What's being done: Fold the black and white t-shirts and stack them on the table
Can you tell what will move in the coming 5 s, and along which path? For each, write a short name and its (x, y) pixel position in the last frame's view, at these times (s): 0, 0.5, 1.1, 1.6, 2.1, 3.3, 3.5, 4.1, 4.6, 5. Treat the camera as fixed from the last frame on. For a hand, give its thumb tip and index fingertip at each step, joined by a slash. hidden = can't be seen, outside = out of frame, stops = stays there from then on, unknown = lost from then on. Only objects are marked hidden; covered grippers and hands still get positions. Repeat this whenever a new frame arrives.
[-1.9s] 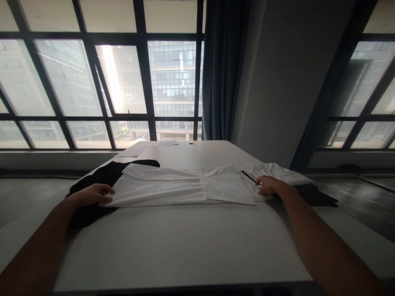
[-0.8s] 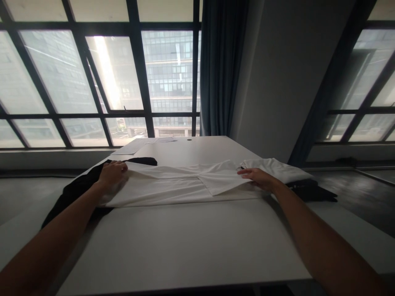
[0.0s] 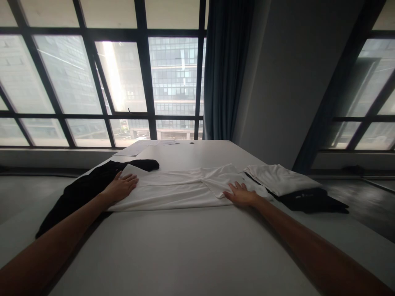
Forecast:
white t-shirt: (185, 188) (178, 184) (171, 180) (180, 181) (194, 184) (197, 188) (197, 187) (199, 200) (195, 190) (195, 191)
left hand: (135, 184)/(140, 181) (142, 191)/(148, 188) (151, 192)/(154, 190) (158, 196)/(164, 191) (177, 210)/(182, 206) (172, 220)/(175, 220) (165, 209)/(174, 207) (169, 216)/(171, 219) (170, 195)/(168, 184) (161, 207)/(170, 201)
right hand: (222, 191)/(228, 184) (212, 173)/(218, 167) (188, 166)/(193, 162) (192, 162)/(195, 161) (206, 180)/(205, 175) (215, 211)/(211, 210) (237, 204)/(221, 195) (238, 218)/(234, 219) (219, 192)/(217, 186) (232, 200)/(220, 194)

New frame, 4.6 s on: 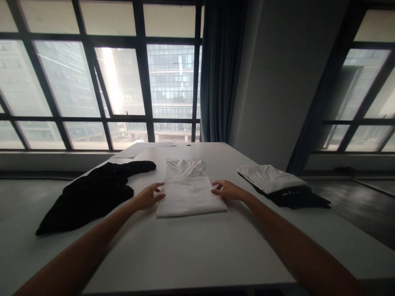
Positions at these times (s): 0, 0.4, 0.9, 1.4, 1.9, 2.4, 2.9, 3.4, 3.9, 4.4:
white t-shirt: (189, 189) (190, 190) (189, 187) (190, 198) (188, 193) (187, 191) (185, 192) (189, 194) (188, 191) (188, 172)
left hand: (166, 194)/(165, 184) (157, 205)/(166, 200) (160, 195)/(166, 196) (160, 191)/(162, 193) (163, 191)/(164, 182) (182, 193)/(183, 184) (178, 188)/(174, 180) (181, 191)/(176, 182) (186, 197)/(184, 186) (175, 176)/(178, 172)
right hand: (212, 190)/(211, 185) (224, 198)/(213, 192) (214, 190)/(208, 189) (219, 187)/(218, 188) (208, 187)/(206, 178) (192, 193)/(191, 183) (190, 195)/(191, 187) (194, 182)/(194, 175) (190, 178)/(194, 172) (185, 186)/(187, 178)

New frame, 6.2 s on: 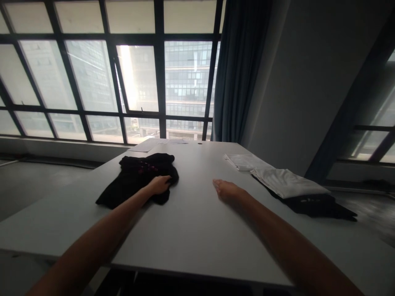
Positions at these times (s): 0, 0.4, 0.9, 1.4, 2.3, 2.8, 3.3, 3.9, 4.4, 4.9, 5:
black t-shirt with pink lettering: hidden (184, 187) (193, 177) (195, 187) (192, 188) (192, 194) (193, 197) (192, 195) (185, 166) (182, 172) (182, 173)
right hand: (218, 189)/(212, 182) (215, 188)/(207, 185) (227, 186)/(231, 185) (234, 184)/(234, 182) (239, 184)/(235, 177) (238, 183)/(242, 189) (232, 193)/(231, 194) (254, 174)/(265, 172) (230, 153)/(233, 150) (223, 181)/(226, 175) (224, 180)/(227, 174)

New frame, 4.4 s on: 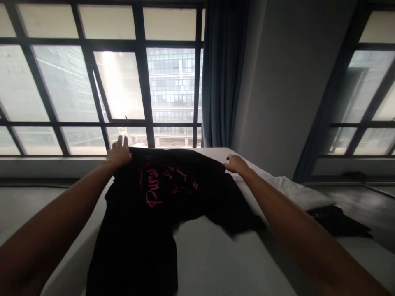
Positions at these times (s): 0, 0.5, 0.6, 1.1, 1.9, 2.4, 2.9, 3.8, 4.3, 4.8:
black t-shirt with pink lettering: (172, 187) (170, 193) (170, 193) (170, 193) (174, 200) (174, 219) (178, 215) (182, 210) (181, 207) (182, 203)
right hand: (223, 164)/(226, 161) (219, 197)/(221, 188) (220, 196)/(222, 188) (223, 204)/(225, 201) (250, 220)/(242, 213) (270, 231)/(267, 228) (221, 185)/(225, 185) (215, 181)/(215, 177) (219, 166)/(221, 165) (208, 166)/(213, 160)

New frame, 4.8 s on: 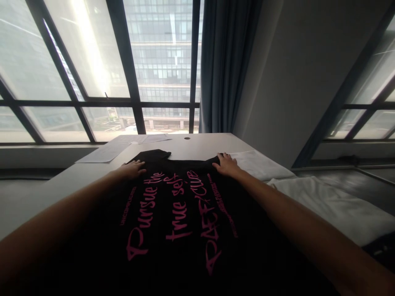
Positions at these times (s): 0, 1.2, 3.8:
black t-shirt with pink lettering: (178, 212) (175, 236) (175, 207)
left hand: (147, 170)/(144, 161) outside unknown
right hand: (211, 163)/(217, 153) (279, 270)/(266, 248) (271, 224)/(269, 190)

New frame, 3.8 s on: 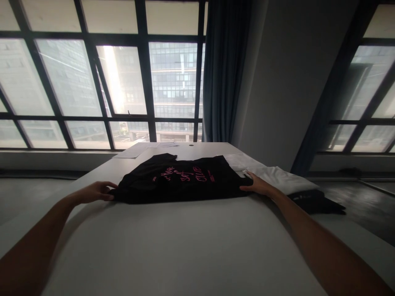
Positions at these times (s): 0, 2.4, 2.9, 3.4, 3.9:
black t-shirt with pink lettering: (182, 181) (180, 189) (182, 194) (182, 188) (180, 190)
right hand: (240, 186)/(243, 171) (250, 190)/(251, 181) (239, 190)/(234, 183) (236, 176)/(234, 170) (227, 194)/(229, 185)

